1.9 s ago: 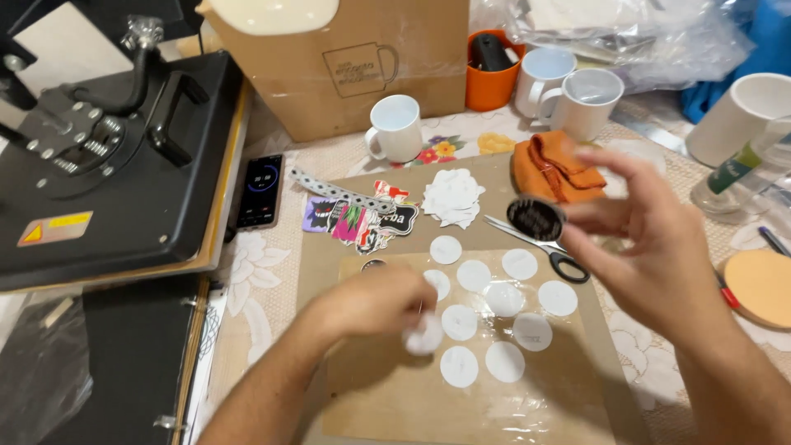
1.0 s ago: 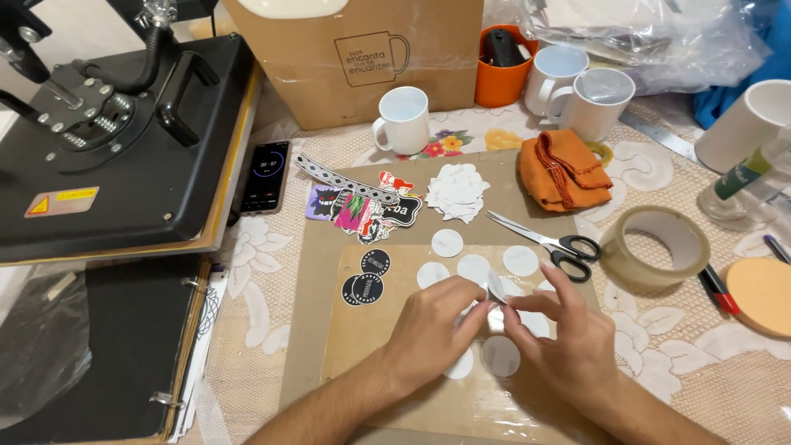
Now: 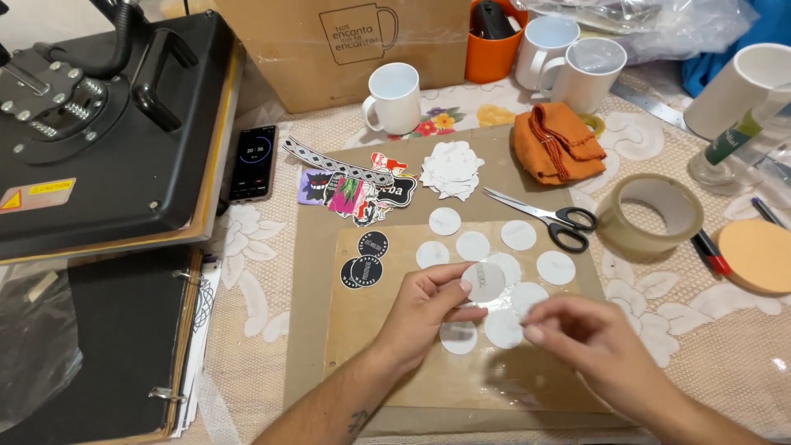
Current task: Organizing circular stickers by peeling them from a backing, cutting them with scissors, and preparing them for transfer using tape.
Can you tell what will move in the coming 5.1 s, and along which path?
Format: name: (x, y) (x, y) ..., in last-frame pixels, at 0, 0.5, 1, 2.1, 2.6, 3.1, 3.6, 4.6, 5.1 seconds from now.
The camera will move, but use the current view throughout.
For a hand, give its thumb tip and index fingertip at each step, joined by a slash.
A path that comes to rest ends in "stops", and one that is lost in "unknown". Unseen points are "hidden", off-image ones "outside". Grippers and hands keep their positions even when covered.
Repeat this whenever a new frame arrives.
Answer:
white mug: (394, 98) (394, 98) (394, 98) (394, 98) (394, 98) (397, 94) (425, 133) (407, 91) (403, 80)
round black sticker with white back: (483, 282) (482, 283) (481, 285) hidden (376, 290) stops
left hand: (471, 284)/(483, 265) (468, 287)/(484, 265) (469, 295)/(480, 264) (415, 270)/(434, 250) (366, 190)/(363, 177) (328, 96)/(339, 107) (352, 135)/(382, 146) (366, 137)/(366, 134) (416, 147)/(413, 144)
right hand: (528, 334)/(520, 329) (492, 293)/(490, 301) (485, 284)/(491, 292) (489, 281)/(483, 282) (459, 223)/(457, 211) (418, 88)/(421, 89) (476, 123)/(452, 104) (424, 95)/(423, 108) (554, 181)/(539, 198)

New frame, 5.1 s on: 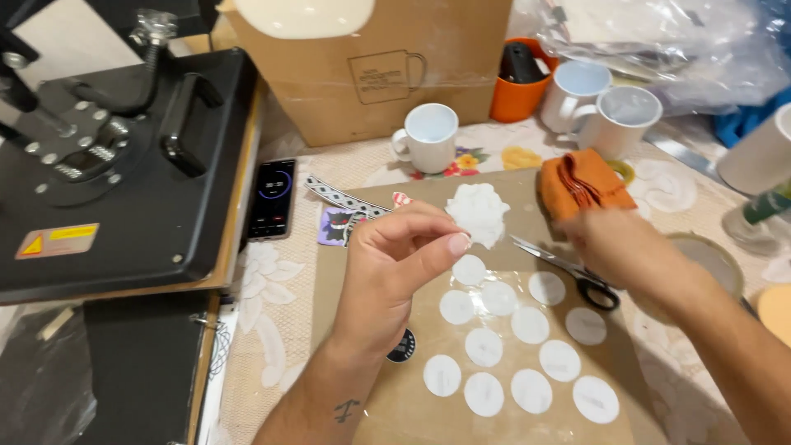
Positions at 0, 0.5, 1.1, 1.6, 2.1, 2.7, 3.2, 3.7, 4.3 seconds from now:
black-handled scissors: (571, 268) (571, 272) (587, 329) (592, 322) (596, 291) (572, 304) (566, 330) (571, 323) (593, 300)
piece of clear tape: hidden hidden (580, 250) (592, 245) (436, 92) (506, 114) (510, 162) (518, 166) (467, 109)
left hand: (465, 244)/(462, 239) (546, 270)/(544, 261) (553, 259)/(557, 250) (562, 257)/(565, 252) (543, 246)/(432, 126) (544, 234)/(491, 139) (563, 253)/(499, 175) (566, 253)/(504, 177) (537, 243)/(466, 130)
right hand: (589, 243)/(571, 257) (608, 292)/(598, 277) (552, 393)/(560, 335) (548, 376)/(564, 338) (586, 292)/(615, 282) (559, 335)/(581, 297) (531, 382)/(541, 345) (531, 372)/(551, 344) (587, 299)/(618, 282)

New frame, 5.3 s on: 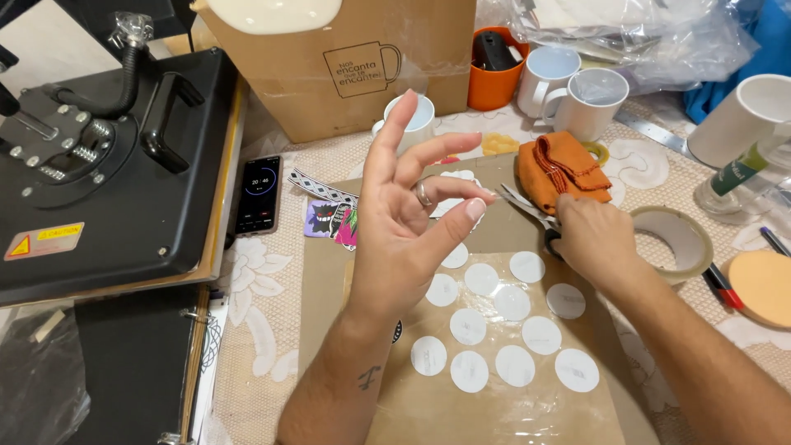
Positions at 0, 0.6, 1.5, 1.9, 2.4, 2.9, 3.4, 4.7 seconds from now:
round black sticker with white back: (455, 256) (455, 256) (455, 256) (455, 256) (455, 256) (452, 253) (413, 275) (376, 331)
left hand: (476, 204)/(409, 100) (518, 234)/(477, 122) (436, 290)/(423, 225) (436, 294)/(425, 228) (422, 281)/(396, 217) (421, 289)/(407, 222) (369, 245)/(318, 192) (421, 276)/(386, 203)
right hand: (562, 241)/(570, 226) (567, 253)/(559, 231) (454, 251)/(457, 257) (452, 255)/(459, 254) (473, 248)/(479, 239) (464, 266)/(447, 234) (425, 258)/(420, 256) (467, 275)/(464, 277)

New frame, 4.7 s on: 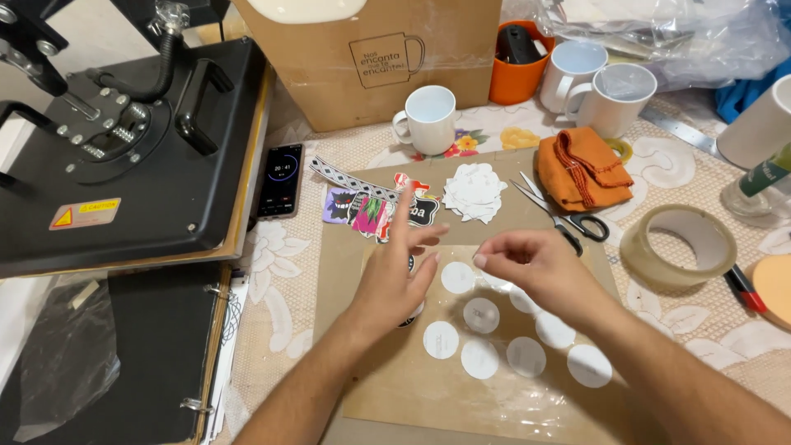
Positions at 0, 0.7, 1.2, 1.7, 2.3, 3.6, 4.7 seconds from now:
round black sticker with white back: (459, 277) (459, 277) (459, 277) (454, 278) (450, 268) (397, 264) (397, 264)
left hand: (434, 260)/(403, 187) (430, 301)/(430, 234) (430, 303)/(432, 235) (387, 262)/(354, 198) (382, 260)/(347, 199) (387, 285)/(367, 231) (496, 276)/(495, 275)
right hand: (480, 262)/(477, 264) (456, 274)/(464, 275) (472, 275)/(466, 256) (470, 285)/(457, 266) (467, 284)/(448, 256) (435, 273)/(411, 250) (528, 293)/(525, 294)

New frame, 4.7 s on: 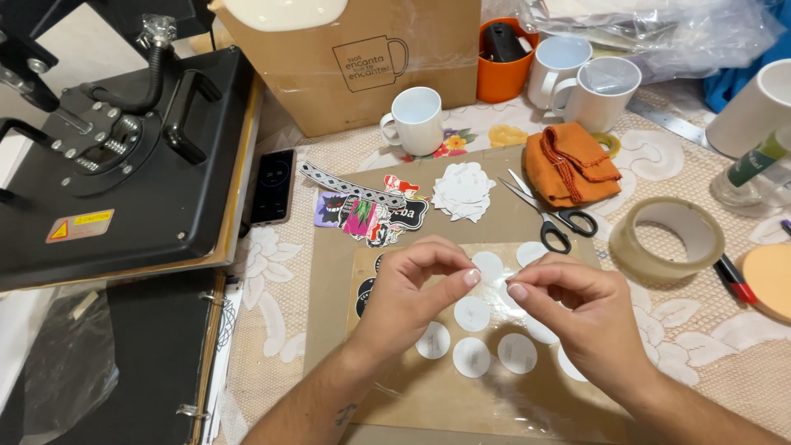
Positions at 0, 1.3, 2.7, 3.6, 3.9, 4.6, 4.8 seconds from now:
black-handled scissors: (546, 214) (583, 318) (567, 290) (530, 325) (595, 302) (542, 231) (533, 234)
piece of clear tape: (493, 279) (510, 239) hidden hidden hidden hidden hidden
left hand: (476, 275)/(476, 274) (500, 248)/(503, 238) (489, 234)/(458, 153) (493, 230)/(447, 156) (503, 243)/(465, 168) (469, 286)/(459, 211) (471, 307)/(464, 230)
right hand: (511, 291)/(509, 293) (536, 365)/(548, 333) (558, 290)/(588, 277) (493, 365)/(520, 346) (536, 322)/(553, 311) (510, 259)/(528, 254) (503, 264)/(520, 256)

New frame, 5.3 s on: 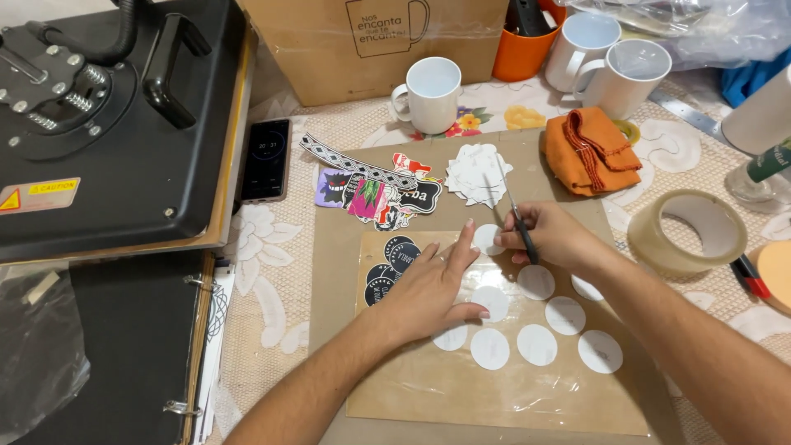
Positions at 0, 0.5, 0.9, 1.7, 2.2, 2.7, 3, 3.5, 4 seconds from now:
black-handled scissors: (515, 210) (492, 204) (491, 201) (537, 173) (565, 193) stops
round sticker with white back: (489, 240) (493, 242) (491, 241) (475, 245) (484, 239) (504, 262) (476, 284) (465, 295) (451, 308)
left hand: (489, 315)/(469, 224) (488, 316)/(476, 227) (490, 318)/(481, 231) (471, 288)/(457, 214) (465, 276)/(443, 210) (490, 267)/(444, 190) (465, 265)/(413, 196) (461, 301)/(471, 275) (503, 272)/(513, 253)
right hand: (492, 244)/(503, 233) (492, 243)/(498, 231) (514, 230)/(500, 207) (533, 204)/(538, 187) (494, 246)/(489, 222) (515, 276)/(522, 243) (486, 292)/(487, 262) (522, 254)/(492, 258) (612, 247)/(611, 255)

